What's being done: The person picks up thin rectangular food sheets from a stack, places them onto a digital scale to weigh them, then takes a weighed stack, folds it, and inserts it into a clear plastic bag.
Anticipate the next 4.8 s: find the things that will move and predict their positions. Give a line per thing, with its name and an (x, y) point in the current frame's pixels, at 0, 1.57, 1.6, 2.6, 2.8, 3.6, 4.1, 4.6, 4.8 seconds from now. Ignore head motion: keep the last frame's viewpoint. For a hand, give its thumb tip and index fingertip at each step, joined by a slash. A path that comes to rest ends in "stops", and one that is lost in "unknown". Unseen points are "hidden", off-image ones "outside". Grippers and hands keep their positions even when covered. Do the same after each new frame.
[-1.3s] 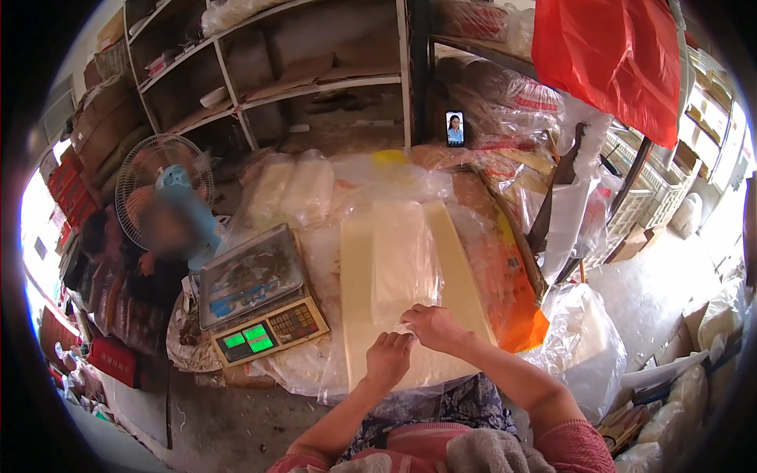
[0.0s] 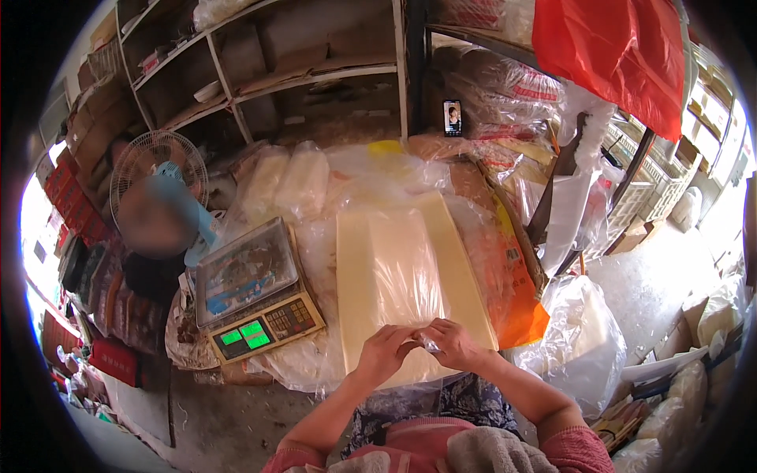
clear plastic bag: hidden (549, 238) (541, 245) (427, 366) (422, 366) (436, 359) (442, 344) (425, 375) (431, 333)
left hand: (416, 344)/(415, 332) (407, 276)/(390, 251) (409, 275)/(392, 249) (405, 345)/(394, 325) (394, 335)/(379, 322) (395, 359)/(391, 349) (387, 343)/(389, 323) (353, 361)/(353, 362) (360, 313)/(362, 303)
right hand: (423, 347)/(419, 334) (544, 265)/(549, 265) (529, 279)/(534, 277) (458, 374)/(453, 363) (445, 360)/(446, 357) (490, 332)/(488, 323) (422, 393)/(421, 370) (487, 360)/(483, 354) (465, 297)/(461, 298)

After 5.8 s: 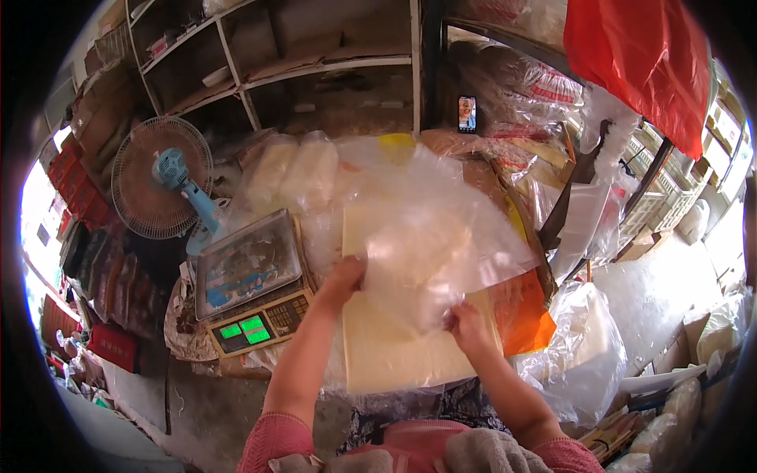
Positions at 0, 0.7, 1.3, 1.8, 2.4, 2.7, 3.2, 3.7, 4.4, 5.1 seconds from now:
plastic-wrapped bundle of folded food sheets: (414, 260) (439, 327) (406, 261) (408, 274) (406, 281) (411, 276) (410, 277) (409, 271) (346, 170) (346, 170)
clear plastic bag: (432, 242) (425, 322) (400, 248) (408, 258) (408, 269) (410, 267) (409, 267) (409, 263) (346, 166) (346, 166)
left hand: (369, 262)/(373, 271) (403, 235)/(400, 225) (369, 321)/(375, 310) (411, 360)/(422, 351) (408, 357)/(414, 355) (376, 339)/(380, 334) (419, 361)/(422, 344) (416, 342)/(413, 339) (374, 308)/(358, 294) (314, 347)/(335, 346)
right hand: (452, 304)/(448, 306) (473, 272)/(461, 265) (446, 351)/(445, 344) (419, 341)/(419, 335) (413, 367)/(430, 359) (450, 343)/(451, 342) (420, 353)/(415, 341) (425, 346)/(427, 335) (458, 306)/(462, 289) (425, 335)/(408, 332)

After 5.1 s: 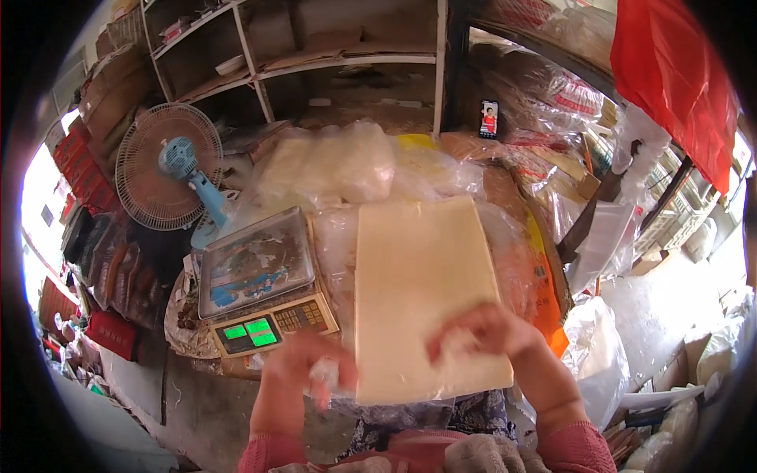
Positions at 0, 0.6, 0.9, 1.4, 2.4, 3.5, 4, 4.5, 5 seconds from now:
left hand: (335, 369)/(355, 365) outside outside outside outside (392, 472)/(415, 456) (383, 439)/(398, 426) (348, 375)/(347, 362) (377, 397)/(350, 368)
right hand: (453, 355)/(434, 351) (583, 469)/(589, 462) outside outside outside outside unknown

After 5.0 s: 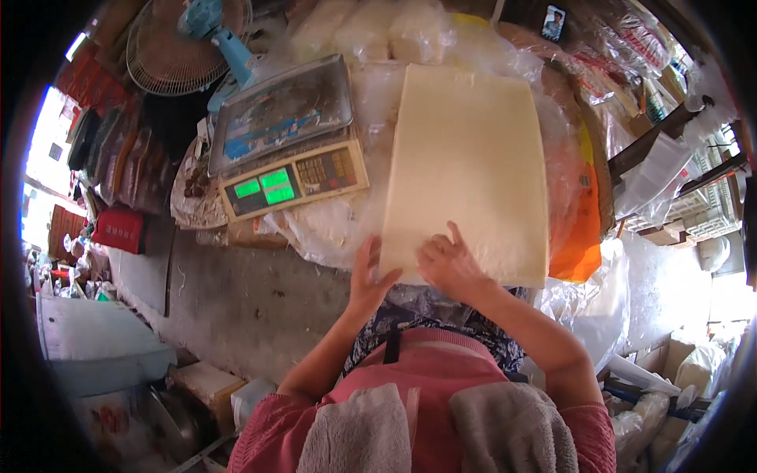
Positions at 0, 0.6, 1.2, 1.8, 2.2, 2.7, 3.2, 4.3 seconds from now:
thin pale yellow food sheet: (468, 169) (472, 167) (482, 175) (462, 178) (468, 153) (468, 148) (480, 148) (454, 182)
left hand: (398, 274)/(374, 236) (452, 252)/(449, 221) (399, 218)/(404, 200) (375, 209)/(375, 201) (433, 226)/(426, 191) (429, 229)/(425, 195) (410, 199)/(411, 171) (414, 224)/(414, 187)
right hand: (427, 266)/(425, 260) (475, 241)/(468, 217) (499, 278)/(488, 260) (543, 233)/(540, 236) (532, 204)/(534, 208) (489, 221)/(491, 196) (458, 212)/(449, 182) (487, 243)/(493, 193)

